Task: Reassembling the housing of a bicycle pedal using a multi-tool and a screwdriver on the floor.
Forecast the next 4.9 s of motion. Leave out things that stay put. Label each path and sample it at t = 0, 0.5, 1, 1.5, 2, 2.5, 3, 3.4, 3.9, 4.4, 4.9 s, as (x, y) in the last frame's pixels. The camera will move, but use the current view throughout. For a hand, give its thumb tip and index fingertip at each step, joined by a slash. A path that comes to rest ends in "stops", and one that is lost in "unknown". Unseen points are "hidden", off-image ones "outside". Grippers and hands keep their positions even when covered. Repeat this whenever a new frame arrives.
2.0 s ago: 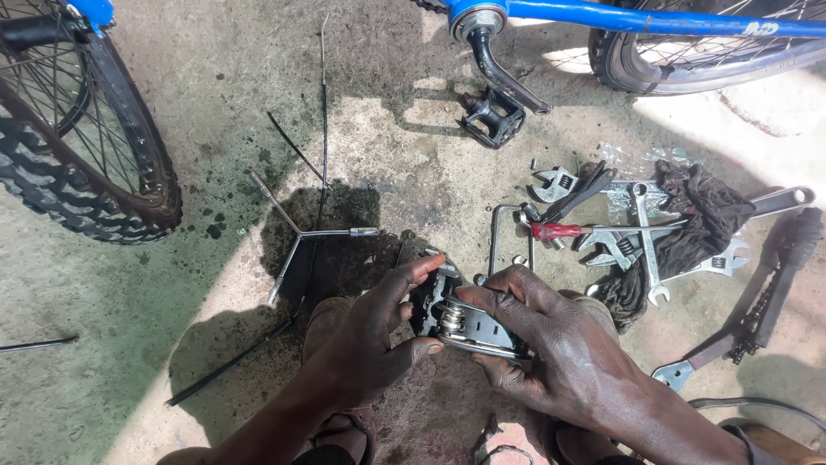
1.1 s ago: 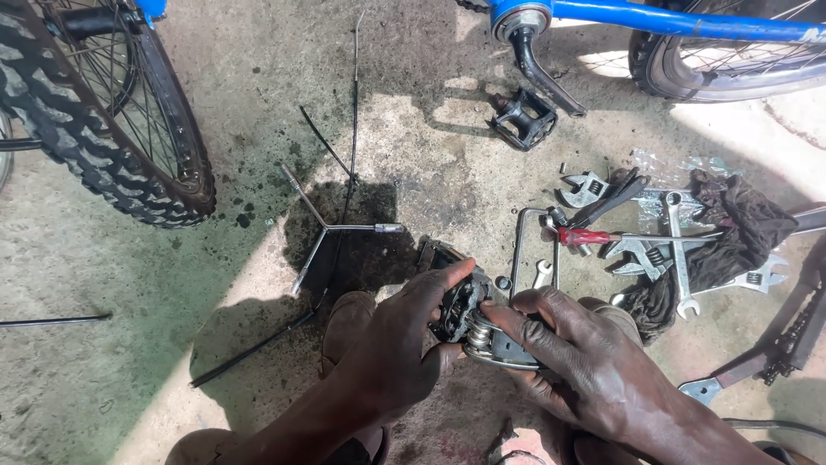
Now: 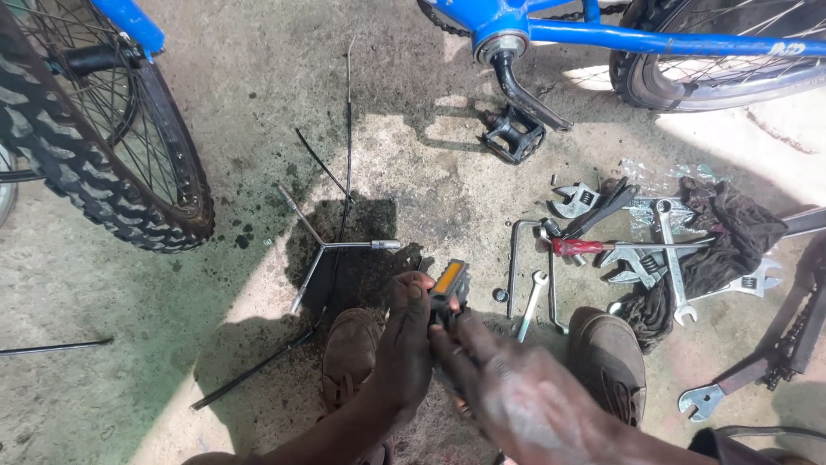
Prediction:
black pedal with orange reflector: (447, 291) (444, 332) (452, 339) (463, 339) (460, 339) (464, 320) (453, 374) (468, 371) (466, 383) (476, 409) (461, 398)
folding multi-tool: (436, 373) (391, 389) (424, 390) (454, 424) (445, 416) (461, 394) (487, 355) (502, 324) (487, 335) (476, 325) (478, 330)
left hand: (408, 289)/(439, 289) (375, 286)/(422, 293) (376, 278)/(431, 303) (383, 289)/(453, 315) (376, 284)/(447, 310) (410, 317)/(470, 292) (464, 376)/(479, 343) (474, 384)/(464, 351) (475, 381)/(480, 338) (482, 363)/(496, 349) (472, 383)/(464, 347)
right hand: (471, 365)/(443, 328) (519, 292)/(516, 319) (501, 340)/(486, 320) (509, 346)/(498, 310) (507, 320)/(497, 332) (476, 435)/(473, 375) (482, 408)/(518, 342) (496, 361)/(489, 307) (482, 370)/(472, 317) (459, 342)/(463, 318) (477, 365)/(472, 313)

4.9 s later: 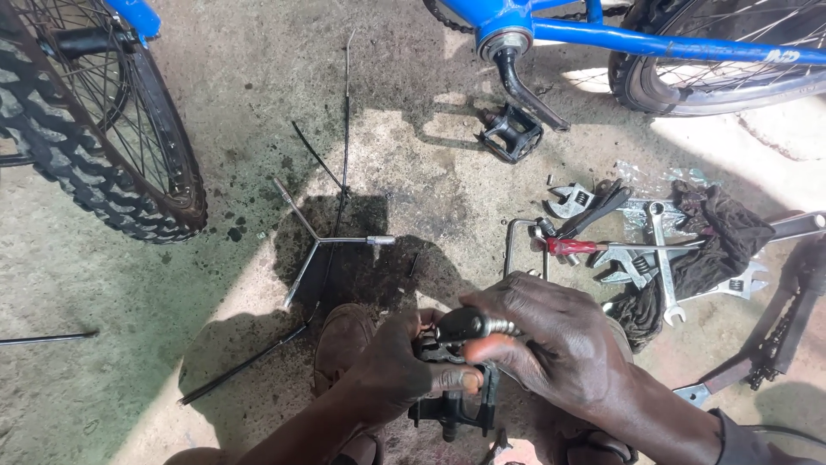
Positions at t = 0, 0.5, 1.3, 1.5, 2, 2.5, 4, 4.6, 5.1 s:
black pedal with orange reflector: (454, 394) (445, 374) (461, 359) (468, 329) (498, 343) (492, 339) (461, 287) (478, 300) (466, 305)
folding multi-tool: (474, 325) (477, 346) (468, 297) (431, 249) (460, 280) (434, 273) (380, 192) (432, 234) (391, 227)
left hand: (466, 380)/(458, 344) (475, 397)/(472, 358) (453, 335)/(474, 311) (437, 297)/(469, 272) (458, 325)/(492, 298) (444, 318)/(477, 286) (400, 237)/(451, 226) (459, 279)/(464, 228) (408, 257)/(432, 236)
right hand: (472, 359)/(468, 309) (469, 387)/(468, 321) (544, 300)/(490, 250) (509, 338)/(494, 320) (475, 394)/(489, 382) (469, 393)/(470, 362) (466, 312)/(458, 287) (470, 327)/(467, 285) (472, 335)/(473, 277)

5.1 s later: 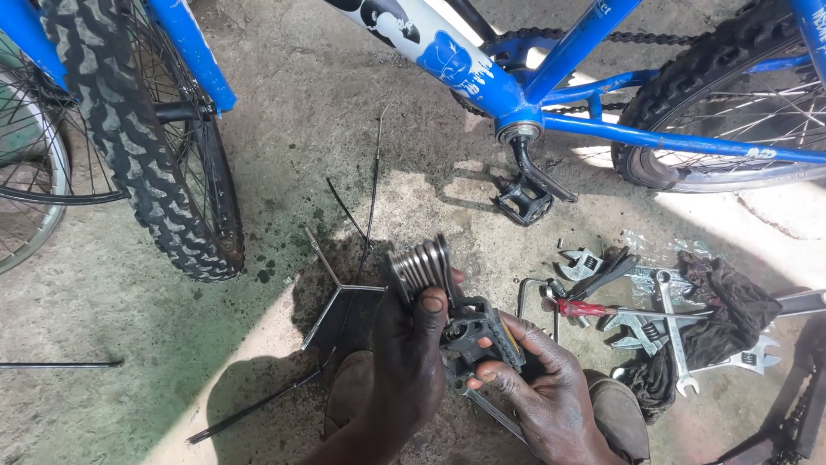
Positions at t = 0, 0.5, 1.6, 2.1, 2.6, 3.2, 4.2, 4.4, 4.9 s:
black pedal with orange reflector: (480, 344) (471, 331) (476, 344) (461, 346) (467, 344) (430, 320) (432, 316) (428, 316) (423, 316)
folding multi-tool: (421, 270) (400, 254) (398, 288) (378, 273) (391, 293) (344, 272) (347, 269) (347, 275) (355, 280)
dark metal pedal spindle: hidden hidden hidden hidden hidden (463, 349) (470, 342) (468, 333) (468, 335)
left hand: (434, 296)/(454, 280) (419, 285)/(437, 268) (440, 296)/(447, 298) (420, 277)/(428, 295) (441, 304)/(441, 303) (381, 266)/(389, 277) (381, 262)/(396, 276) (376, 264)/(392, 273) (378, 270)/(402, 280)
right hand: (484, 373)/(487, 320) (491, 366)/(481, 330) (492, 374)/(485, 343) (475, 373)/(472, 359) (481, 368)/(463, 362) (480, 345)/(462, 383) (469, 351)/(477, 357) (472, 343)/(472, 350) (465, 351)/(482, 358)

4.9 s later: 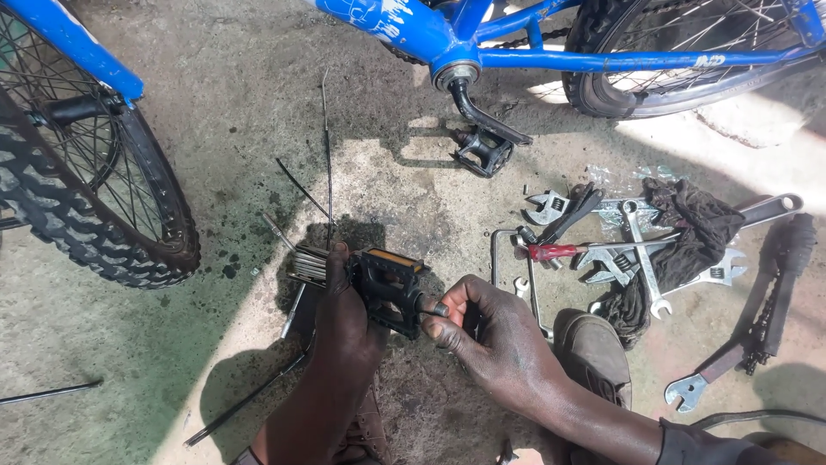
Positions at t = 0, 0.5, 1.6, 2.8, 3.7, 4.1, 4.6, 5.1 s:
black pedal with orange reflector: (390, 292) (379, 273) (399, 267) (371, 296) (384, 291) (395, 282) (398, 257) (401, 242)
folding multi-tool: (311, 266) (311, 257) (341, 239) (316, 259) (321, 259) (330, 256) (331, 232) (336, 218)
dark metal pedal spindle: (431, 307) (415, 285) (418, 280) hidden hidden hidden hidden (428, 247)
left hand: (335, 251)/(363, 259) (337, 240)/(357, 253) (363, 227)/(389, 236) (342, 251)/(365, 264) (344, 248)/(367, 258) (353, 245)/(376, 256) (357, 219)/(366, 234) (361, 210)/(365, 224)
right hand: (430, 325)/(449, 329) (471, 282)/(464, 310) (441, 294)/(435, 278) (556, 283)/(557, 283) (431, 293)/(446, 330) (442, 305)/(449, 294) (432, 267)/(437, 285) (429, 244)/(431, 258)

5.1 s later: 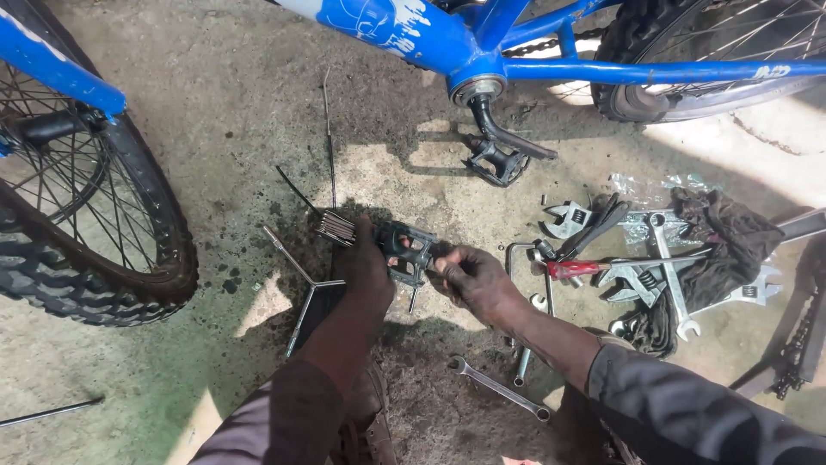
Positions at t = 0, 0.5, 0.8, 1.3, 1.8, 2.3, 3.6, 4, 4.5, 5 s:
black pedal with orange reflector: (407, 253) (400, 253) (399, 252) (397, 254) (396, 257) (392, 256) (367, 256) (368, 259) (366, 285) (382, 318)
folding multi-tool: (337, 229) (332, 232) (331, 232) (327, 232) (327, 235) (325, 234) (299, 245) (298, 246) (298, 264) (313, 278)
dark metal pedal spindle: (436, 264) (431, 264) (431, 264) (431, 265) (429, 269) (426, 268) (430, 263) (433, 262) (531, 250) (535, 237)
left hand: (364, 220)/(368, 234) (356, 221)/(359, 236) (355, 220)/(359, 236) (353, 219)/(356, 235) (350, 224)/(352, 241) (350, 222)/(354, 238) (324, 227)/(325, 249) (325, 227)/(331, 248) (325, 247)/(344, 262) (340, 267)/(357, 279)
right hand: (437, 261)/(440, 276) (430, 268)/(442, 269) (436, 269)/(439, 274) (428, 276)/(438, 278) (440, 267)/(438, 287) (440, 267)/(440, 284) (460, 268)/(452, 292) (465, 268)/(455, 295) (572, 276)/(566, 286) (659, 301)/(654, 303)

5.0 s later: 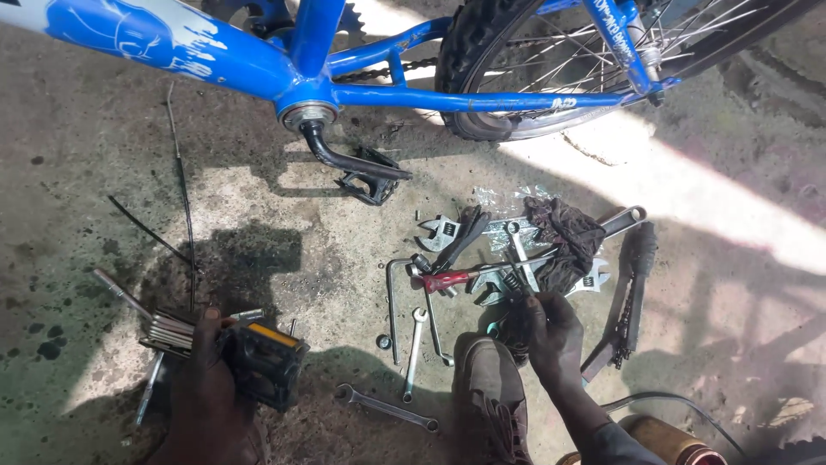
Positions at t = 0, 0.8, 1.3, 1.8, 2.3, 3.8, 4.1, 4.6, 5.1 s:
black pedal with orange reflector: (265, 364) (288, 374) (295, 362) (288, 343) (229, 293) (305, 285) (325, 306) (315, 312) (314, 306)
folding multi-tool: (172, 333) (197, 335) (209, 332) (215, 315) (92, 292) (232, 266) (233, 282) (226, 288) (183, 270)
dark metal pedal spindle: (420, 255) (423, 236) stops
left hand: (207, 315)/(230, 325) (232, 323)/(257, 333) (240, 314)/(271, 327) (244, 296)/(272, 312) (139, 267)/(166, 272) (268, 259)/(272, 261) (274, 269)/(279, 280) (269, 270)/(277, 280) (214, 273)/(223, 294)
right hand: (530, 302)/(528, 303) (446, 245)/(452, 246) (433, 255)/(441, 238) (324, 384)/(315, 376) (379, 340)/(371, 333) (388, 328)/(388, 324) (324, 340)/(336, 301) (320, 340)/(329, 321) (328, 323)/(335, 307)

